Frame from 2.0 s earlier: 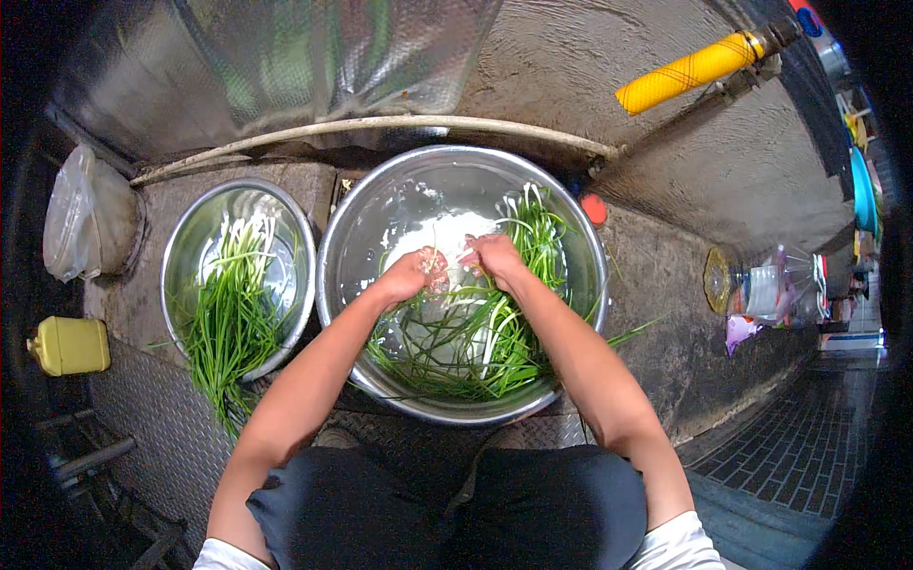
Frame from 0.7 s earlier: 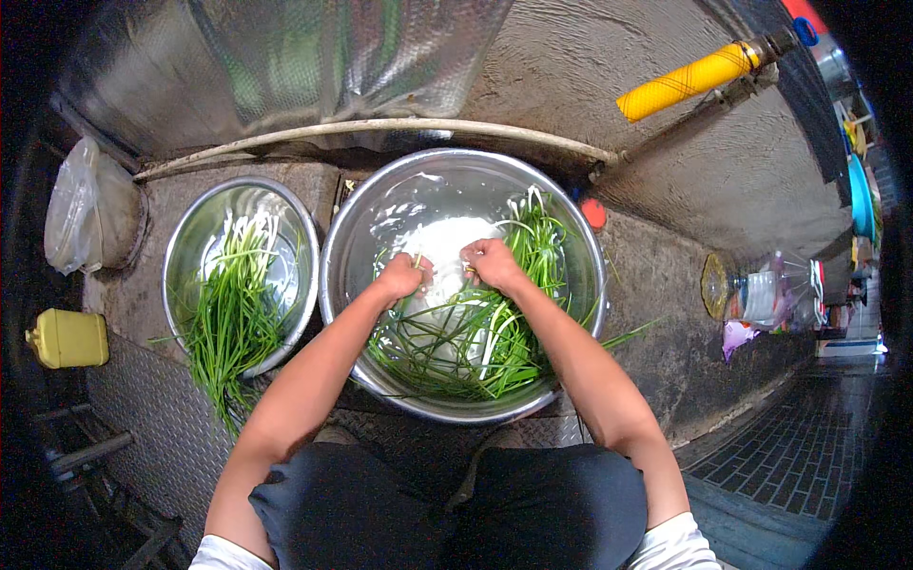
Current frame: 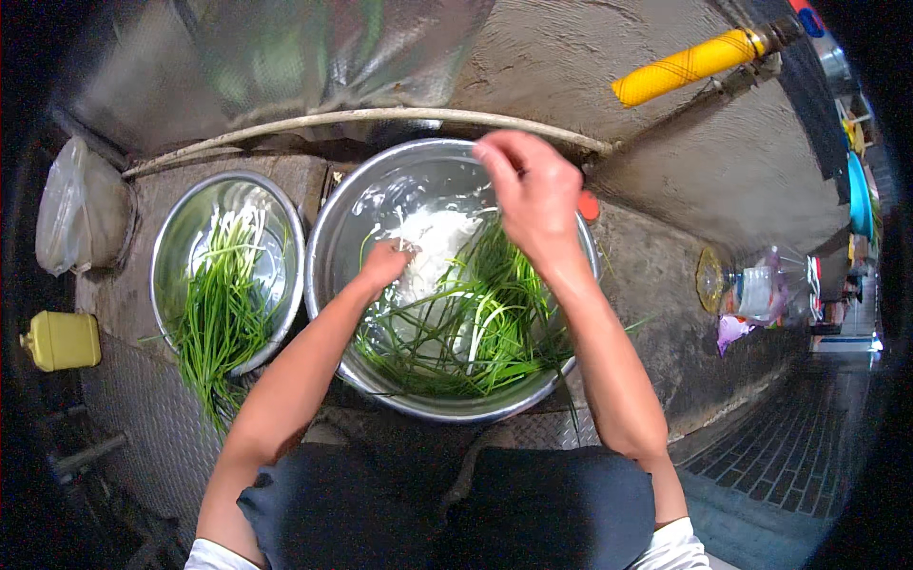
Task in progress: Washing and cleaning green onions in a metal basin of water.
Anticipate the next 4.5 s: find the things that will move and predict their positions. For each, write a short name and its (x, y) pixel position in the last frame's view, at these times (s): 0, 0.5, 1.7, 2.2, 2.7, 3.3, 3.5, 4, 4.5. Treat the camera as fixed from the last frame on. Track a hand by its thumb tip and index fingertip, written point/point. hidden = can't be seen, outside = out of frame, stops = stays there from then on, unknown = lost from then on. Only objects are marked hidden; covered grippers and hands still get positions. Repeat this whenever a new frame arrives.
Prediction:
few green onion stalks: hidden hidden (466, 317) (527, 278) (601, 218) (445, 262) (437, 272) (436, 277) (429, 277)
left hand: (417, 251)/(418, 253) (399, 237)/(395, 242) (411, 233)/(402, 218) (418, 234)/(420, 239) (421, 227)/(430, 237) (433, 244)/(438, 248) (432, 257)/(431, 256) (438, 268)/(437, 270) (408, 220)/(407, 225)
right hand: (490, 155)/(495, 152) (581, 191)/(585, 192) (480, 340)/(471, 334) (537, 267)/(538, 256) (585, 217)/(587, 193) (435, 222)/(442, 224) (429, 228)/(432, 227) (441, 244)/(436, 242) (422, 246)/(425, 245)

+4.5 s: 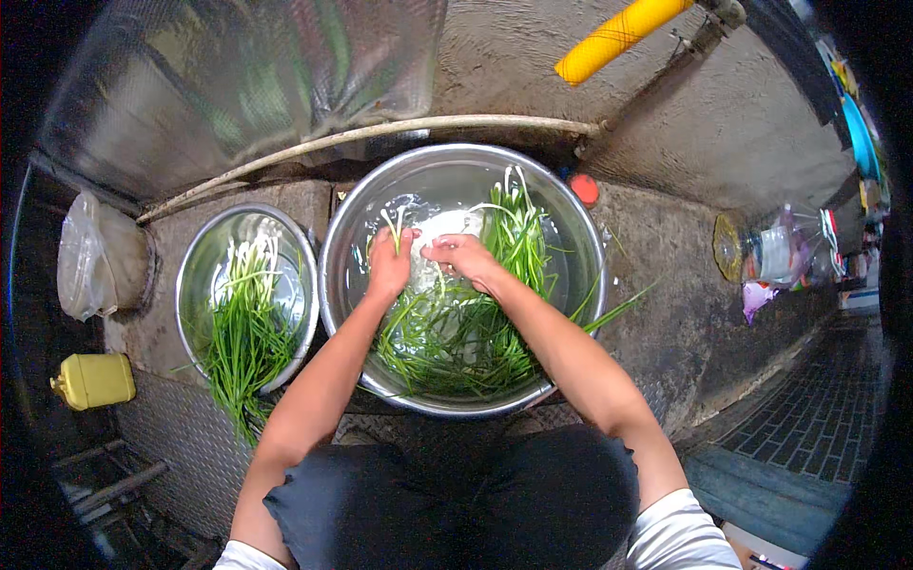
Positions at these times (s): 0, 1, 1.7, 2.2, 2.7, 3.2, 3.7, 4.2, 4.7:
small bunch of green onions: (397, 285) (401, 292) (407, 296) (411, 264) (395, 194) (403, 236) (408, 298) stops
left hand: (408, 231)/(409, 235) (415, 247)/(422, 248) (408, 242)/(422, 240) (405, 199)/(415, 211) (415, 83)/(429, 108) (442, 138)/(421, 158) (406, 238)/(415, 249) (409, 237)/(398, 255) (430, 245)/(433, 246)
right hand: (425, 254)/(428, 253) (420, 248)/(419, 257) (406, 268)/(403, 261) (418, 321)/(414, 316) (466, 262)/(426, 255) (445, 316)/(458, 311) (468, 244)/(478, 239) (494, 246)/(500, 240) (442, 258)/(447, 257)

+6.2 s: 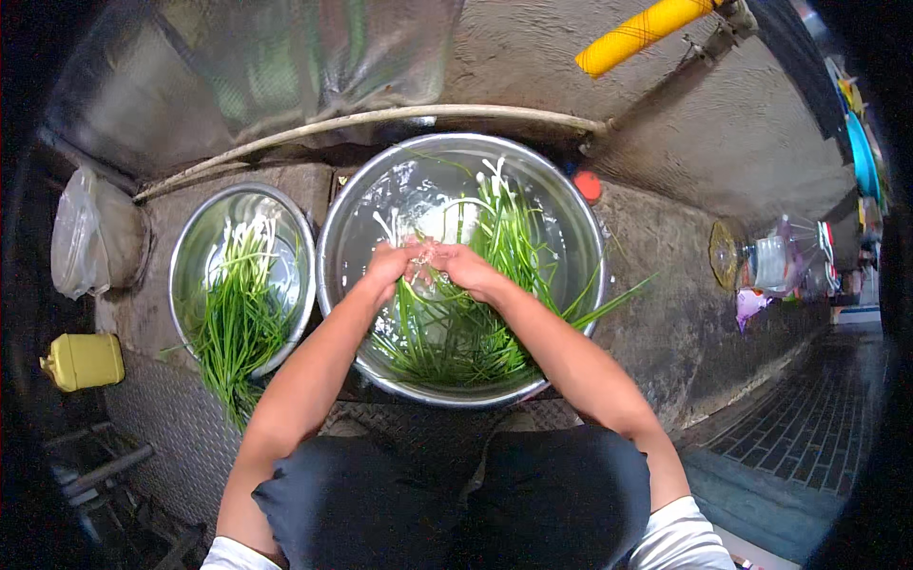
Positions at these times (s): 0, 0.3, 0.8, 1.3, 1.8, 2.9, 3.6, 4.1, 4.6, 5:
small bunch of green onions: (407, 296) (400, 297) (403, 292) (396, 297) (393, 265) (356, 204) (358, 222) (350, 197) (357, 240) (399, 303)
left hand: (428, 240)/(426, 252) (408, 233)/(412, 241) (398, 218)/(408, 231) (406, 234)/(401, 241) (384, 203)/(388, 213) (349, 105)/(367, 118) (345, 111)/(360, 134) (315, 84)/(337, 102) (372, 132)/(367, 163) (414, 229)/(412, 249)
right hand: (425, 255)/(417, 261) (417, 267)/(418, 278) (426, 259)/(426, 264) (422, 271)/(422, 276) (467, 321)/(464, 317) (470, 226)/(465, 221) (449, 258)/(446, 255) (530, 218)/(532, 217) (581, 181)/(584, 174) (455, 249)/(459, 249)

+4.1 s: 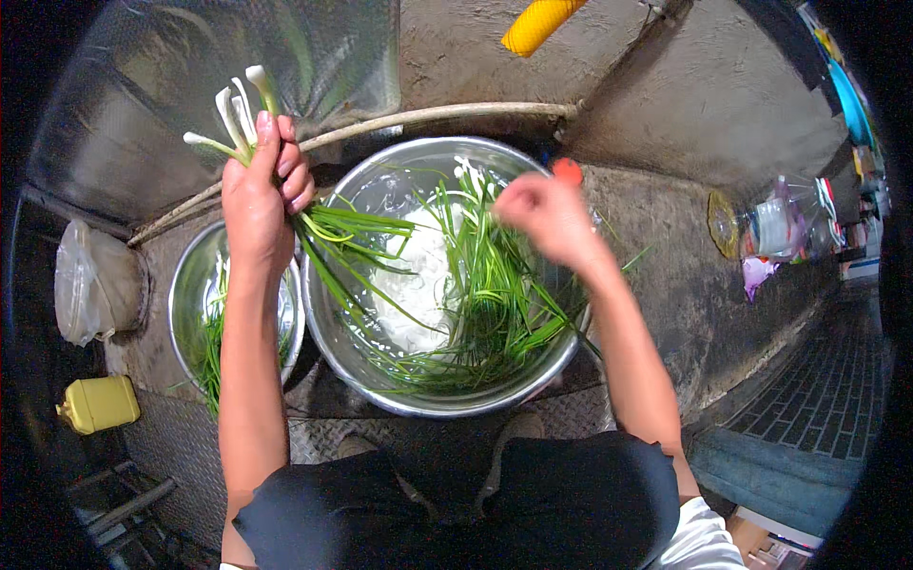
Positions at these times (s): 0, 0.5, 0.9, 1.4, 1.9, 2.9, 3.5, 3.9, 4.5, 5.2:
small bunch of green onions: (311, 221) (332, 260) (391, 315) (392, 312) (390, 314) (391, 311) (335, 246) (379, 306) (366, 328) (373, 319)
left hand: (259, 117)/(284, 131) (332, 151)/(334, 182) (398, 240)/(398, 260) (412, 256)/(411, 262) (399, 245)/(402, 260) (389, 241)/(399, 255) (343, 131)/(342, 158) (399, 236)/(402, 243) (378, 268)/(380, 279) (390, 252)/(377, 265)
right hand: (507, 214)/(510, 213) (558, 169)/(561, 161) (443, 253)/(449, 253) (403, 281)/(402, 293) (405, 299)/(414, 317) (400, 289)/(406, 298) (425, 337)/(442, 326) (438, 294)/(438, 287) (430, 305)/(420, 287) (490, 212)/(503, 191)

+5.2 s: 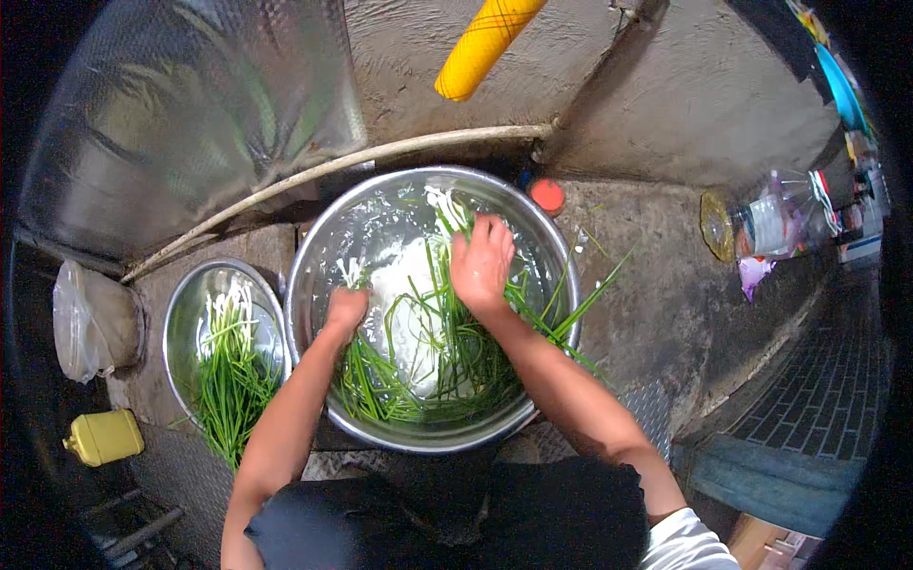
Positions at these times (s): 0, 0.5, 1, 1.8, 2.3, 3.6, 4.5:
large bunch of green onions: (468, 299) (468, 299) (468, 299) (468, 299) (468, 299) (443, 311) (453, 296)
thin green onion scrap: hidden hidden (455, 165) (604, 239) (576, 254) hidden hidden
left hand: (368, 287)/(357, 299) (365, 286)/(377, 289) (368, 290)/(378, 291) (373, 293)/(380, 295) (368, 291)/(376, 293) (367, 288)/(372, 291) (358, 282)/(364, 293)
right hand: (461, 242)/(473, 219) (456, 242)/(460, 238) (451, 170)/(456, 160) (626, 209)/(630, 198) (427, 244)/(439, 222) (424, 284)/(425, 268) (372, 309)/(377, 297)

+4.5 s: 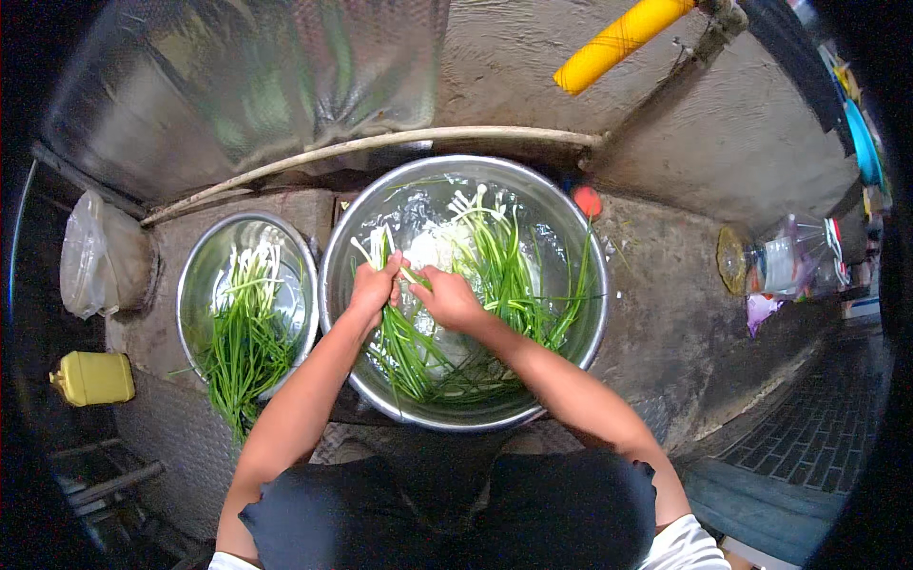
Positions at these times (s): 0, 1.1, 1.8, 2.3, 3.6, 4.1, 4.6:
small bunch of green onions: (392, 321) (386, 320) (362, 261) (394, 297) (398, 310) (400, 319) (405, 297)
large bunch of green onions: (504, 278) (504, 278) (504, 278) (504, 278) (519, 271) (501, 303) (480, 287)
left hand: (404, 255)/(407, 267) (393, 253)/(400, 264) (385, 172)/(383, 191) (424, 234)/(422, 240) (397, 239)/(401, 254) (405, 258)/(414, 270) (435, 234)/(431, 233)
right hand: (414, 284)/(418, 273) (428, 304)/(426, 314) (482, 216)/(451, 226) (425, 258)/(419, 278) (464, 265)/(462, 248) (466, 285)/(471, 271) (459, 248)/(451, 238)

